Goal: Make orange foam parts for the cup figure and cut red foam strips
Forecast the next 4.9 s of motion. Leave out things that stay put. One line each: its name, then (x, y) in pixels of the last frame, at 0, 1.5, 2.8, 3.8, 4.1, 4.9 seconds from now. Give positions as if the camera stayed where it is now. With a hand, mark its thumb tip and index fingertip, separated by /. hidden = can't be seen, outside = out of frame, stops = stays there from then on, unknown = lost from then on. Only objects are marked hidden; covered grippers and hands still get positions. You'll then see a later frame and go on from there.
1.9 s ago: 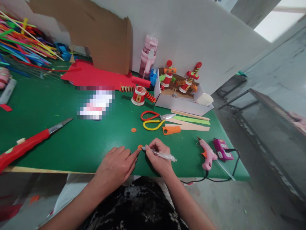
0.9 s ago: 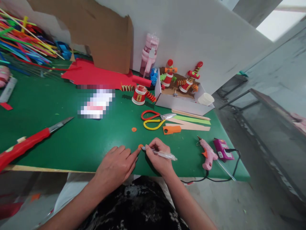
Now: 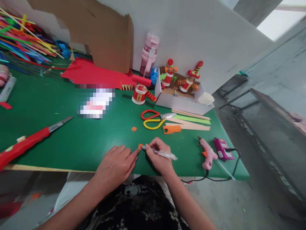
white translucent pen: (160, 153) (161, 153) (161, 154) (162, 153) (165, 150) (166, 114)
small orange foam disc: (141, 146) (141, 146) (141, 146) (141, 146) (139, 146) (150, 101)
left hand: (136, 157)/(140, 148) (136, 157)/(140, 148) (136, 157)/(140, 148) (135, 157)/(140, 148) (134, 157)/(138, 149) (140, 112)/(148, 103)
right hand: (146, 144)/(150, 151) (148, 144)/(152, 151) (149, 145)/(152, 152) (149, 145)/(152, 152) (153, 140)/(154, 142) (153, 101)/(151, 104)

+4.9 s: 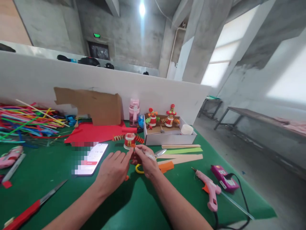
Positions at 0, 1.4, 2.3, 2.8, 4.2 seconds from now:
small orange foam disc: (133, 146) (132, 152) (132, 154) (133, 153) (130, 151)
left hand: (126, 158)/(132, 149) (133, 151)/(130, 154) (132, 155)/(130, 155) (134, 156)/(132, 157) (133, 151)/(131, 155)
right hand: (134, 146)/(135, 148) (131, 151)/(133, 155) (132, 151)/(134, 155) (134, 150)/(134, 155) (133, 151)/(137, 153)

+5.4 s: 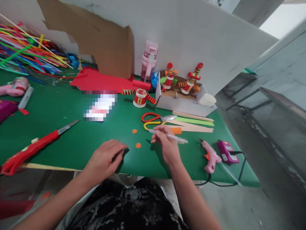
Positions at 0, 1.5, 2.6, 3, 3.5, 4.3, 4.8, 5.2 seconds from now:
white translucent pen: (167, 135) (162, 152) (158, 159) stops
left hand: (122, 149)/(127, 148) (132, 165)/(138, 155) stops
right hand: (155, 129)/(154, 129) (147, 143)/(151, 149) (144, 150)/(148, 157) stops

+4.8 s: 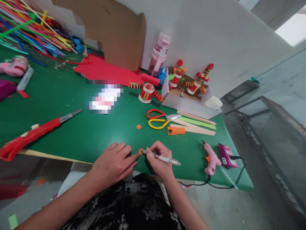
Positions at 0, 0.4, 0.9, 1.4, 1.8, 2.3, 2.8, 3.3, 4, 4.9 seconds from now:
white translucent pen: (162, 158) (161, 157) (166, 157) (163, 158) (162, 158) (162, 158) (168, 156) (170, 154) (162, 143) (166, 144)
small orange foam disc: (141, 151) (141, 151) (141, 151) (141, 151) (141, 151) (141, 151) (141, 151) (137, 145) (137, 148) (137, 148)
left hand: (136, 161)/(139, 154) (135, 161)/(139, 153) (135, 160)/(139, 154) (135, 160)/(139, 154) (135, 160)/(139, 154) (135, 160)/(139, 154) (135, 161)/(140, 153) (130, 158)/(138, 151) (151, 102)/(155, 98) unknown
right hand: (148, 148)/(152, 155) (147, 148)/(151, 155) (153, 146)/(156, 153) (149, 148)/(152, 155) (149, 148)/(152, 155) (149, 147)/(153, 155) (155, 144)/(158, 151) (159, 141)/(160, 146) (167, 133)/(159, 126) (205, 157)/(199, 155)

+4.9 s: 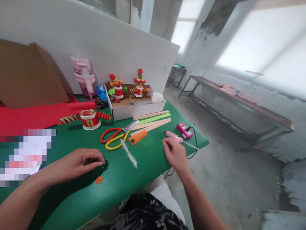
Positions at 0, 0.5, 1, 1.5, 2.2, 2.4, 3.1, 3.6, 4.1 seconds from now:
small orange foam disc: (99, 180) (99, 180) (98, 179) (99, 179) (92, 162) (89, 161) stops
pink hot glue gun: (174, 137) (175, 139) (166, 138) (149, 146) (143, 148) (132, 152) (123, 154) (117, 161) (120, 160)
right hand: (164, 143)/(160, 144) (174, 143)/(179, 149) (168, 142)/(164, 143) (151, 149)/(150, 153) (143, 153)/(141, 153) (131, 157)/(131, 157) (119, 166)/(120, 157) (115, 171)/(114, 168) (117, 171)/(114, 165)

